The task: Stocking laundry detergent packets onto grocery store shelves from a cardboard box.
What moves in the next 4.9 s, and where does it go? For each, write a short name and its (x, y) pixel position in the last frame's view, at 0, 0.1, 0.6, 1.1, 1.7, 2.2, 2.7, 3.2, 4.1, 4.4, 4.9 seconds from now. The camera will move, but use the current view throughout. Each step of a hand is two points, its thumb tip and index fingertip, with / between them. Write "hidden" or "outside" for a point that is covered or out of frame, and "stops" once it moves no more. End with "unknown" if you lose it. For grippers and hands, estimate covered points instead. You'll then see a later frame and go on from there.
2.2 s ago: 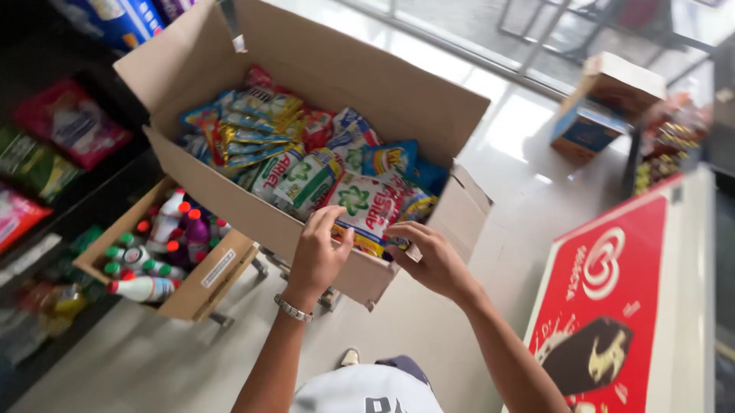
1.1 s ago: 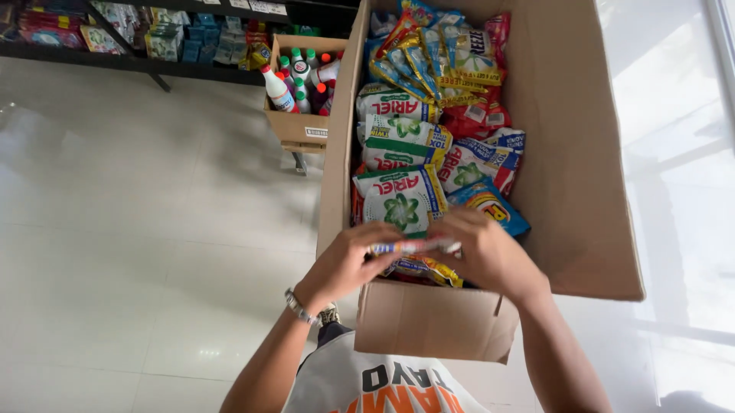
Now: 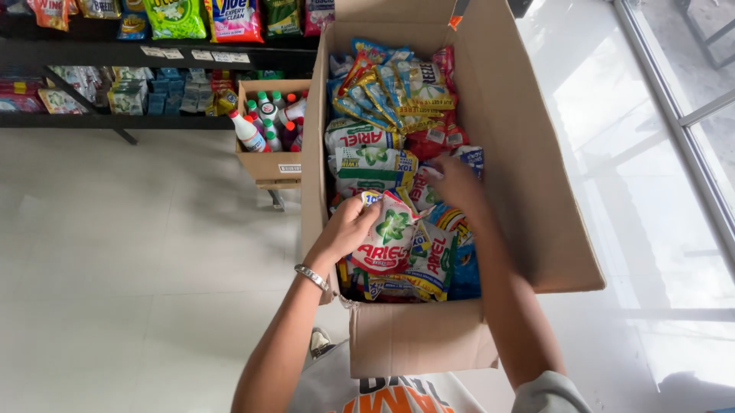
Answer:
red and white Ariel packet with yellow edge: (387, 234) (391, 227) (385, 219) (378, 223) (383, 221) (380, 226) (377, 232) stops
strip of red and white Ariel sachets with blue edge: (442, 178) (446, 173) (442, 168) (442, 166) (501, 161) (428, 212) (462, 322) hidden outside outside outside
left hand: (380, 204)/(376, 216) (378, 196)/(372, 212) (368, 185)/(366, 199) (365, 189)/(375, 189) (380, 187)/(368, 158) (405, 229)/(383, 172) (432, 265)/(407, 204) outside/(243, 352) (71, 383)/(61, 368) (32, 317)/(66, 275) outside/(7, 263)
right hand: (427, 173)/(430, 164) (429, 188)/(439, 164) (447, 187)/(451, 180) (448, 164)/(457, 156) (543, 105)/(552, 108) (410, 215)/(411, 175) (410, 278)/(434, 221) (277, 354)/(295, 313) (216, 293)/(214, 261) (185, 268)/(183, 237) (106, 272)/(100, 240)

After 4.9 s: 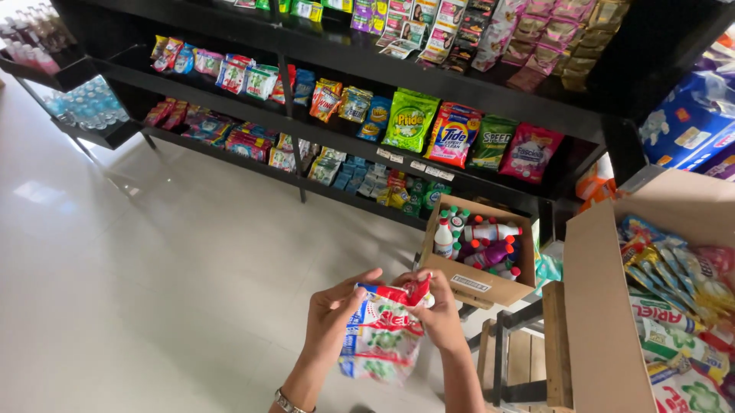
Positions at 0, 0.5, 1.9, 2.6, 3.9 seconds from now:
strip of red and white Ariel sachets with blue edge: (385, 327) (367, 279) (392, 288) (398, 274) (392, 279)
left hand: (362, 291)/(376, 276) (329, 248)/(349, 240) (367, 248)/(351, 250) (381, 242)/(381, 241) (365, 292)/(365, 274)
right hand: (403, 309)/(410, 283) (398, 276)/(393, 260) (444, 247)/(444, 245) (452, 241)/(467, 244) (414, 258)/(408, 258)

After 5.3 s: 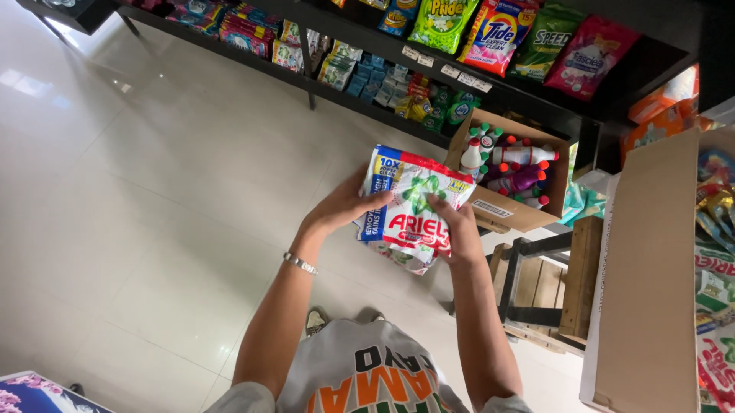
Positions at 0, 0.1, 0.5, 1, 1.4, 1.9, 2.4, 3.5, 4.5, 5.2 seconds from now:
strip of red and white Ariel sachets with blue edge: (413, 206) (411, 209) (408, 200) (416, 200) (406, 192) (410, 199) (412, 196) (296, 250) (222, 103) outside
left hand: (390, 197)/(386, 164) (384, 213)/(389, 177) (377, 191)/(358, 161) (404, 245)/(411, 204) (404, 219)/(388, 185) (386, 204)/(392, 190) (385, 224)/(382, 191) (231, 218)/(277, 223) (212, 104)/(190, 97) outside
right hand: (431, 199)/(424, 192) (434, 194)/(427, 185) (433, 196)/(434, 184) (438, 194)/(434, 185) (415, 219)/(460, 157) (434, 218)/(452, 171) (433, 209)/(432, 189) (346, 247)/(318, 244) (229, 88)/(234, 67) outside

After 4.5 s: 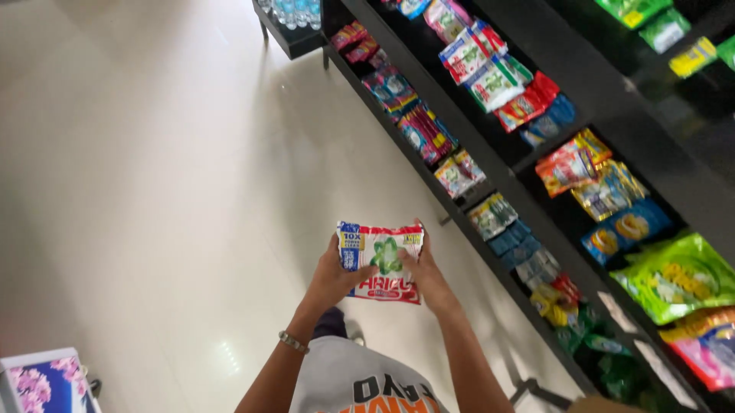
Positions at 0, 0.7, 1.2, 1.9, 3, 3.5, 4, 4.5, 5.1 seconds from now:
strip of red and white Ariel sachets with blue edge: (381, 262) (363, 89) outside outside outside outside outside outside outside
left hand: (374, 268)/(356, 239) (351, 77)/(343, 87) outside outside outside outside outside outside outside
right hand: (398, 252)/(413, 222) (389, 99)/(397, 97) (404, 9)/(421, 5) outside outside outside outside outside outside

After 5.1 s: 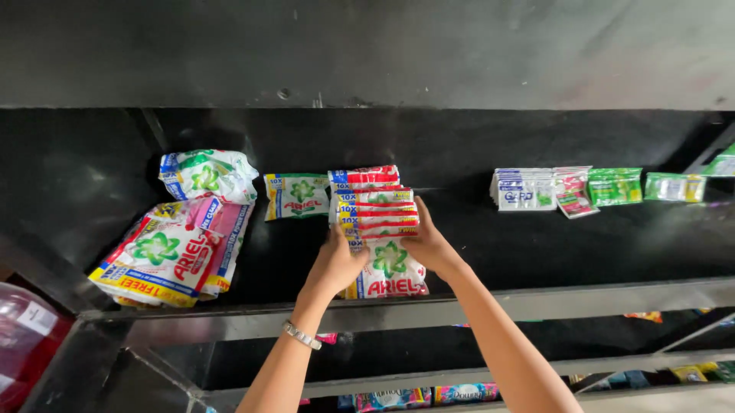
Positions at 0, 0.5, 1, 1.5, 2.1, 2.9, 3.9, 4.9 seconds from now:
strip of red and white Ariel sachets with blue edge: (376, 206) (403, 229) hidden hidden hidden hidden hidden hidden
stack of red and white Ariel packets with yellow edges: (386, 263) (405, 271) hidden hidden hidden hidden hidden hidden
left hand: (368, 248)/(339, 221) (387, 323)/(375, 280) outside outside unknown
right hand: (401, 243)/(415, 198) (516, 365)/(518, 317) outside unknown

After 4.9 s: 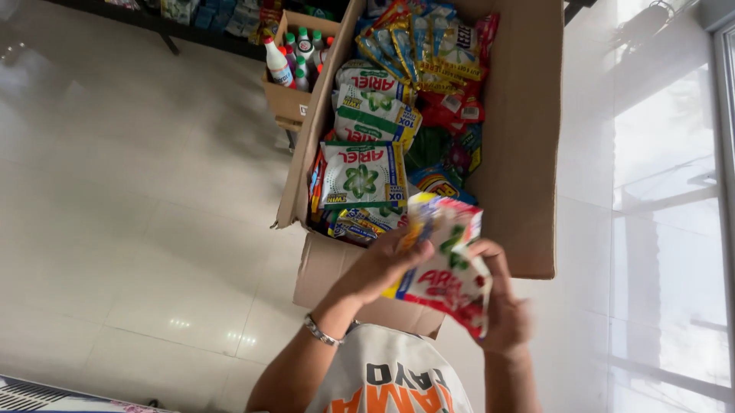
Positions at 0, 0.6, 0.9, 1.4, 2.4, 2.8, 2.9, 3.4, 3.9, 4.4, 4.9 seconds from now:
red and white Ariel packet with yellow edge: (442, 262) (572, 288) (581, 225) (565, 127) outside outside outside outside outside outside outside
left hand: (426, 249)/(438, 244) (560, 291)/(556, 272) (566, 219)/(559, 217) (547, 119)/(539, 126) outside outside outside outside outside outside outside
right hand: (523, 303)/(474, 254) (572, 309)/(570, 256) (587, 233)/(582, 219) (567, 131)/(559, 136) outside outside outside outside outside outside outside

